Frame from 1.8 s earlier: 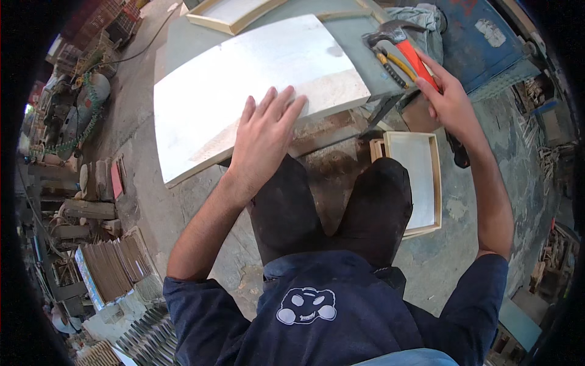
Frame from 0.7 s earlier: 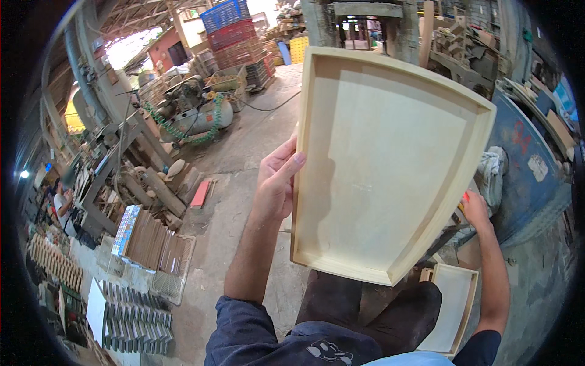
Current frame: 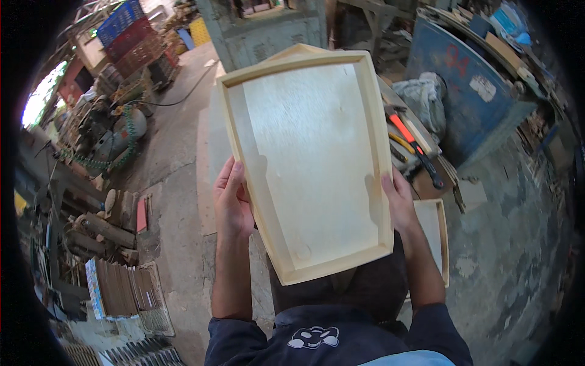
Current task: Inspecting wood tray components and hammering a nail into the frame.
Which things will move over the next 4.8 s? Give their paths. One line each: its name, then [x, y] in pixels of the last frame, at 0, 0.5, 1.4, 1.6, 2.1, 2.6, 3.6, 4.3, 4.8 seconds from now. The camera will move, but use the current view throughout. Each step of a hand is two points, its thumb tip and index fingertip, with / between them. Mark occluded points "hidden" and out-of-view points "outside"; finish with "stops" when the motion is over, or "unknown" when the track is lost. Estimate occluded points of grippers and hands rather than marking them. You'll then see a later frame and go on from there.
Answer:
shallow wooden tray: [309, 165] [318, 178] [235, 152] [231, 150] [170, 260] [254, 275] [251, 272] [258, 251] [258, 251]
shallow wooden tray with a knot: [430, 238] [430, 238] [430, 238] [430, 238] [430, 238] [430, 238] [419, 228] [499, 190] [525, 183]
left hand: [235, 167]/[248, 155] [268, 195]/[275, 157] [231, 165]/[255, 149] [210, 169]/[228, 150] [154, 270]/[162, 268] [228, 282]/[230, 289] [232, 269]/[233, 271] [164, 224]/[164, 221] [367, 212]/[375, 209]
right hand: [383, 174]/[377, 159] [390, 166]/[369, 167] [268, 285]/[245, 182] [284, 274]/[256, 195] [383, 165]/[376, 156] [463, 206]/[462, 200] [427, 261]/[429, 262] [514, 241]/[507, 232] [526, 254]/[524, 238]

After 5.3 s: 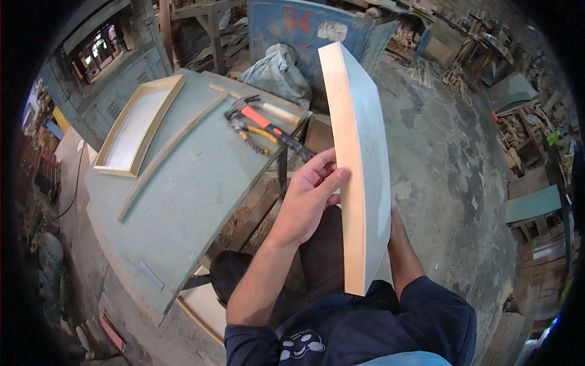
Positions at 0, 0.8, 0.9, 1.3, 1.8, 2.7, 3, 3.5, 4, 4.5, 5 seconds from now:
shallow wooden tray with a knot: [363, 165] [328, 163] [321, 172] [294, 117] [254, 116] [270, 103] [266, 98] [235, 96] [224, 135] [210, 136] [160, 154]
left hand: [344, 167]/[347, 150] [317, 184]/[318, 167] [301, 175]/[303, 154] [203, 159]/[226, 140] [174, 171]/[189, 144] [160, 196]/[165, 162] [132, 193]/[135, 174] [109, 184]/[113, 163] [116, 182]/[127, 157] [118, 182]/[129, 154] [104, 226]/[102, 201]
right hand: [385, 175]/[367, 166] [364, 163]/[343, 169] [362, 162]/[342, 167] [370, 108]/[342, 111] [332, 88]/[311, 90] [265, 132]/[258, 108] [348, 101]/[340, 82] [360, 94]/[351, 76] [353, 117]/[287, 90] [297, 126]/[282, 101] [265, 167]/[211, 151]

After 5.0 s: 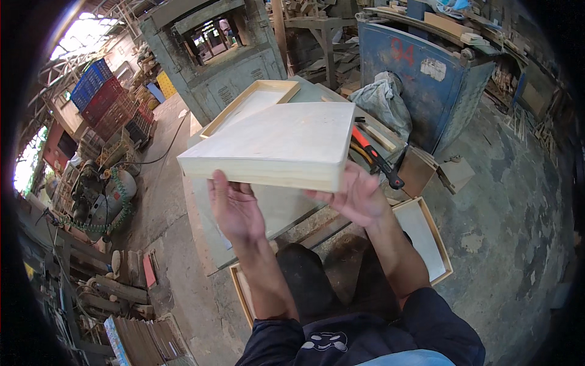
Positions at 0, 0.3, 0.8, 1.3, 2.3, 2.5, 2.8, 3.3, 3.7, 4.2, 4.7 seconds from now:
shallow wooden tray with a knot: [279, 142] [284, 142] [305, 133] [300, 129] [266, 141] [279, 135] [298, 136] [302, 132] [300, 139] [295, 128] [248, 169]
left hand: [211, 178]/[217, 160] [198, 173]/[209, 155] [254, 167]/[253, 155] [214, 167]/[215, 156] [245, 160]/[241, 142] [214, 165]/[220, 148] [216, 159]/[227, 144] [220, 184]/[228, 161] [227, 192]/[241, 173] [253, 170]/[272, 163] [226, 171]/[245, 162]
right hand: [360, 175]/[322, 152] [355, 134]/[342, 126] [334, 147]/[328, 133] [389, 129]/[384, 118] [407, 133]/[368, 120] [388, 133]/[361, 127] [375, 137]/[363, 120] [385, 147]/[353, 129] [347, 168]/[329, 151] [320, 221]/[308, 181] [310, 260]/[284, 237]

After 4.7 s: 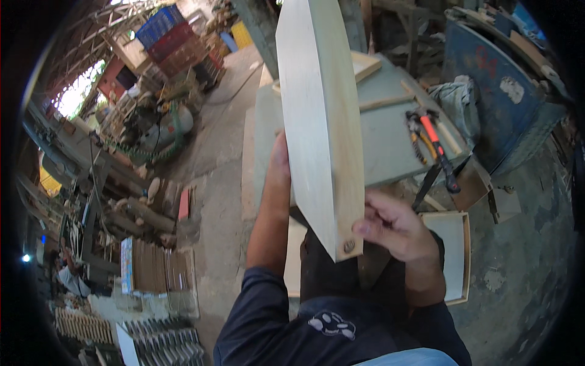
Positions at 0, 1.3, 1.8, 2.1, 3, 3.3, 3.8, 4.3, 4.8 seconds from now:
shallow wooden tray with a knot: [320, 124] [170, 221] [281, 256] [282, 248] stops
shallow wooden tray: [448, 254] [448, 254] [448, 254] [448, 254] [522, 192] hidden [481, 128] [413, 112] [377, 113]
left hand: [294, 123]/[315, 119] [191, 232]/[182, 226] [310, 255]/[305, 257] [312, 252]/[309, 253] [327, 245]/[330, 252] [404, 243]/[404, 252] [420, 137]/[428, 123] [384, 129]/[392, 119] [339, 149]/[360, 135]
right hand: [359, 227]/[339, 197] [364, 155]/[356, 148] [465, 154]/[459, 144] [490, 227]/[489, 224] [515, 226]/[515, 221] [565, 196]/[569, 186] [502, 158]/[513, 140] [466, 145]/[467, 126] [467, 119]/[443, 107]

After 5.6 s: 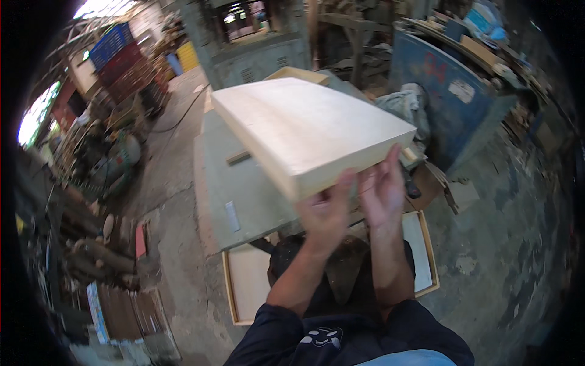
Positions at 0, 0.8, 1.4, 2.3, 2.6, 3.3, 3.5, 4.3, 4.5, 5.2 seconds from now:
shallow wooden tray: [309, 130] [281, 150] [283, 152] [269, 161] [278, 157] [259, 183] [260, 182] [297, 177] [296, 179] [291, 180]
yellow and black pliers: [376, 157] [376, 157] [376, 157] [376, 157] [376, 157] [376, 157] [376, 157] [376, 157] [376, 157] [364, 143]
left hand: [346, 175]/[329, 156] [270, 177]/[267, 161] [277, 175]/[272, 161] [208, 183]/[203, 172] [207, 185]/[201, 174] [197, 217]/[204, 212] [188, 222]/[197, 220] [276, 221]/[278, 203] [280, 215]/[286, 196] [353, 183]/[350, 176]
right hand: [410, 154]/[382, 133] [398, 155]/[380, 138] [375, 159]/[367, 150] [389, 154]/[380, 142] [381, 156]/[372, 145] [350, 172]/[344, 163] [354, 168]/[347, 160] [351, 185]/[336, 185] [346, 202]/[339, 209] [365, 162]/[371, 151]

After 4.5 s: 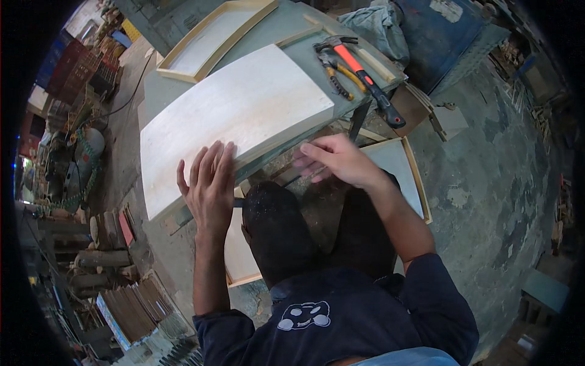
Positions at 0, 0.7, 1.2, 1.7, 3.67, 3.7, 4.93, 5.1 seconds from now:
shallow wooden tray: [233, 124] [236, 138] stops
yellow and black pliers: [338, 75] [327, 62] [376, 63] [378, 176] [361, 201] [361, 200] [359, 169] [355, 175]
small strip of metal nails: hidden hidden hidden [340, 171] [332, 194] [332, 193] [308, 174] [314, 175]
left hand: [229, 170]/[229, 146] [313, 113]/[310, 105] [328, 91]/[330, 88] [338, 177]/[342, 169] [325, 195]/[329, 187] [324, 194]/[329, 187] [305, 179]/[305, 168] [308, 181]/[308, 170]
right hand: [308, 139]/[301, 147] [330, 85]/[337, 70] [387, 57]/[373, 58] [374, 191]/[369, 186] [373, 208]/[370, 201] [371, 207]/[368, 201] [381, 181]/[370, 171] [378, 183]/[368, 174]

